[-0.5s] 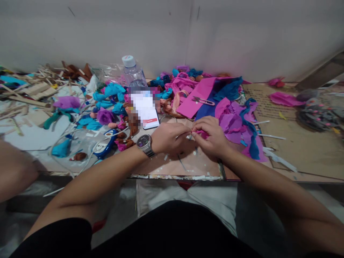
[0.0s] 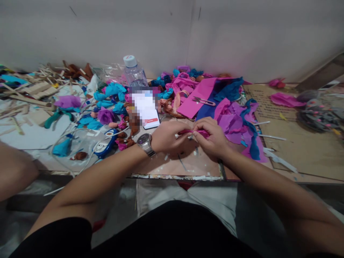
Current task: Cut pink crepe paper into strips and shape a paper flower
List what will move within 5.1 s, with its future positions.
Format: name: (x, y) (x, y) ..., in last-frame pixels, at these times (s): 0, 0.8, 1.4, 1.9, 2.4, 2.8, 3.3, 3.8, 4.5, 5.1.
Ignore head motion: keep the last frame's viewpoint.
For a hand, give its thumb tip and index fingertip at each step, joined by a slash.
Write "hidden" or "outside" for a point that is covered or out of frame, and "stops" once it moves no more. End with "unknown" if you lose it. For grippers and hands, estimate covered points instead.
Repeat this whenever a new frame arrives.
left hand: (191, 134)/(192, 132) (192, 133)/(189, 140) (195, 132)/(190, 137) (193, 131)/(193, 130) (192, 134)/(194, 131) (192, 133)/(193, 131) (192, 133)/(190, 135) (191, 133)/(190, 136) (195, 135)/(190, 141) (191, 133)/(190, 135)

